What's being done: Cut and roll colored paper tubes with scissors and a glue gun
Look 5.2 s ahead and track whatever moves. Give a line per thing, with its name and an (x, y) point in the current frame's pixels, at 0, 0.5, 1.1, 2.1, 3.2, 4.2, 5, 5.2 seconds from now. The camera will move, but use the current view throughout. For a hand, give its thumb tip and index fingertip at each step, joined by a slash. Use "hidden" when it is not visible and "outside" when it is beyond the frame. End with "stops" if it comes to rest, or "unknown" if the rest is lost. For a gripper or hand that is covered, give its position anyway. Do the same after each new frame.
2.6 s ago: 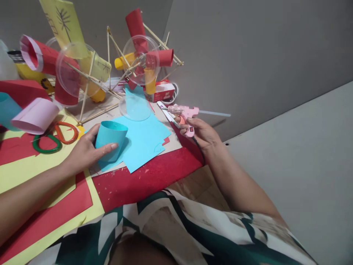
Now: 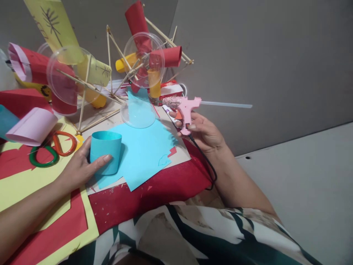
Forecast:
pink glue gun: (186, 109) (189, 104) (194, 102) (194, 103) (186, 127) (189, 136) stops
wide turquoise paper tube: (106, 152) (106, 152) (106, 151) (105, 151) (105, 153) (104, 160) (99, 158) (86, 152)
left hand: (113, 153)/(107, 144) (114, 152)/(107, 143) (114, 153)/(107, 145) (112, 153)/(107, 144) (112, 154)/(109, 140) (109, 167)/(110, 139) (110, 182)/(86, 116) (90, 160)/(69, 105)
right hand: (186, 128)/(181, 115) (187, 125)/(181, 113) (190, 124)/(189, 109) (193, 117)/(184, 112) (191, 132)/(181, 115) (125, 163)/(113, 142) (116, 149)/(113, 151) (118, 145)/(117, 152)

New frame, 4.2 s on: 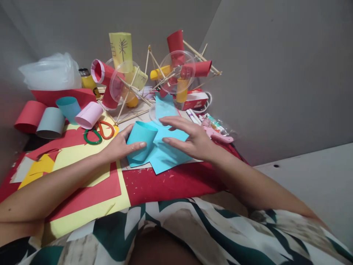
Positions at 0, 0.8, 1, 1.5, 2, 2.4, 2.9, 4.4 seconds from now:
wide turquoise paper tube: (141, 141) (139, 138) (135, 130) (136, 137) (130, 130) (136, 139) (135, 131) (134, 134)
turquoise paper sheet: (167, 153) (167, 153) (167, 153) (170, 138) (160, 136) (161, 140) hidden (163, 135)
small red scissors: hidden hidden hidden hidden hidden hidden (154, 150) (197, 173)
left hand: (148, 145)/(145, 128) (151, 152)/(138, 105) (142, 132)/(127, 97) (142, 144)/(134, 110) (133, 141)/(125, 103) (142, 154)/(132, 110) (143, 148)/(125, 109) (139, 147)/(125, 112)
right hand: (163, 141)/(156, 124) (151, 134)/(147, 137) (154, 132)/(150, 139) (155, 167)/(148, 166) (163, 158)/(152, 144) (177, 158)/(169, 151) unknown

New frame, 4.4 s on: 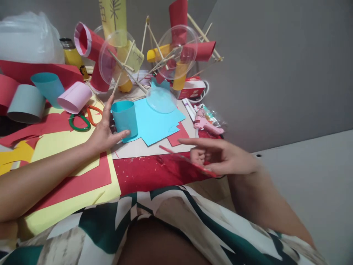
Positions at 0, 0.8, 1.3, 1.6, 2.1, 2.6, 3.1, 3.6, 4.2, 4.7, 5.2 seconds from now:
wide turquoise paper tube: (125, 120) (124, 120) (125, 119) (125, 120) (124, 122) (122, 127) (131, 124) (141, 117) (127, 129) (123, 128) (125, 131)
turquoise paper sheet: (156, 124) (156, 124) (156, 124) (154, 122) (154, 124) (149, 137) stops
small red scissors: (189, 160) (203, 93) (200, 98) (198, 101) (198, 101) (198, 101) (198, 101) hidden hidden hidden hidden
left hand: (130, 135)/(114, 95) (130, 131)/(111, 95) (130, 133)/(113, 95) (130, 133)/(113, 95) (129, 136)/(113, 96) (128, 141)/(112, 101) (123, 133)/(118, 113) (122, 137)/(128, 133) (114, 130)/(119, 129) (113, 130)/(120, 127) (116, 138)/(123, 134)
right hand: (198, 169)/(174, 141) (204, 84)/(204, 85) (190, 102)/(187, 96) (170, 117)/(170, 103) (170, 121)/(171, 108) (168, 130)/(165, 111) (140, 130)/(140, 129) (150, 121)/(155, 121) (138, 140)/(136, 112) (130, 150)/(134, 106) (131, 139)/(128, 124)

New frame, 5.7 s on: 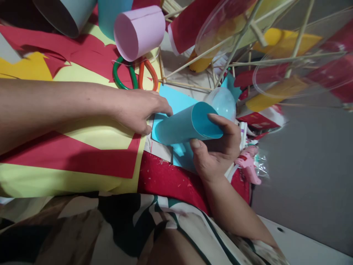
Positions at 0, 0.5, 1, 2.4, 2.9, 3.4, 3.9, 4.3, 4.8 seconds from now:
wide turquoise paper tube: (189, 125) (191, 124) (192, 117) (184, 119) (188, 120) (190, 124) (189, 120) stops
left hand: (150, 130)/(169, 121) (175, 148)/(197, 104) (193, 144)/(204, 90) (178, 140)/(202, 96) (190, 151)/(223, 89) (197, 154)/(225, 113) (185, 149)/(233, 97) (180, 150)/(226, 99) (170, 150)/(216, 95)
right hand: (192, 141)/(207, 116) (187, 143)/(209, 115) (203, 141)/(219, 95) (192, 125)/(183, 118) (186, 128)/(182, 123) (188, 128)/(183, 127) (188, 127)/(184, 124) (193, 128)/(183, 125) (188, 127)/(184, 121)

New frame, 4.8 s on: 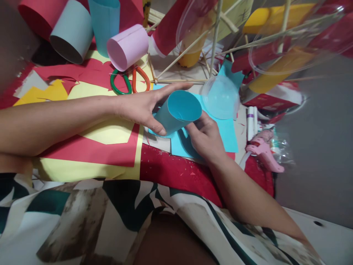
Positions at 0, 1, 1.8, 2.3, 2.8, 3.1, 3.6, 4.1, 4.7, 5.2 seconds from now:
wide turquoise paper tube: (178, 113) (173, 114) (179, 115) (174, 118) (173, 119) (173, 119) (172, 119) (173, 118) (170, 117) (168, 113)
left hand: (161, 138)/(198, 86) (157, 142)/(185, 97) (158, 130)/(183, 82) (151, 124)/(178, 89) (153, 128)/(176, 92) (153, 134)/(175, 95) (154, 137)/(173, 97) (155, 139)/(174, 99) (154, 136)/(175, 99) (157, 134)/(176, 104)
right hand: (178, 118)/(177, 113) (182, 124)/(178, 103) (181, 124)/(179, 112) (182, 123)/(178, 108) (181, 123)/(177, 107) (181, 124)/(176, 111) (180, 122)/(176, 114) (178, 124)/(175, 115) (178, 122)/(174, 108) (178, 121)/(174, 102)

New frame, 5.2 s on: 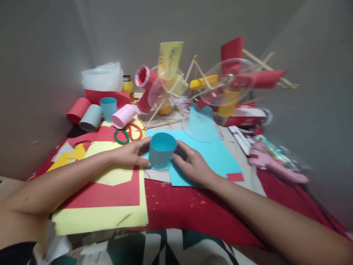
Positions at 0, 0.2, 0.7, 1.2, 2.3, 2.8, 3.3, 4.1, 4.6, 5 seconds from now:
pink paper tube: (124, 116) (124, 116) (124, 116) (124, 116) (124, 116) (125, 115) (124, 117) (80, 86) (68, 79) (82, 89)
left hand: (156, 168)/(166, 143) (156, 166)/(165, 142) (156, 169)/(166, 145) (156, 168)/(163, 150) (147, 156)/(160, 140) (114, 125)/(127, 106) (117, 118)/(123, 112) (72, 93)/(73, 88) (62, 85)/(62, 82) (75, 94)/(73, 88)

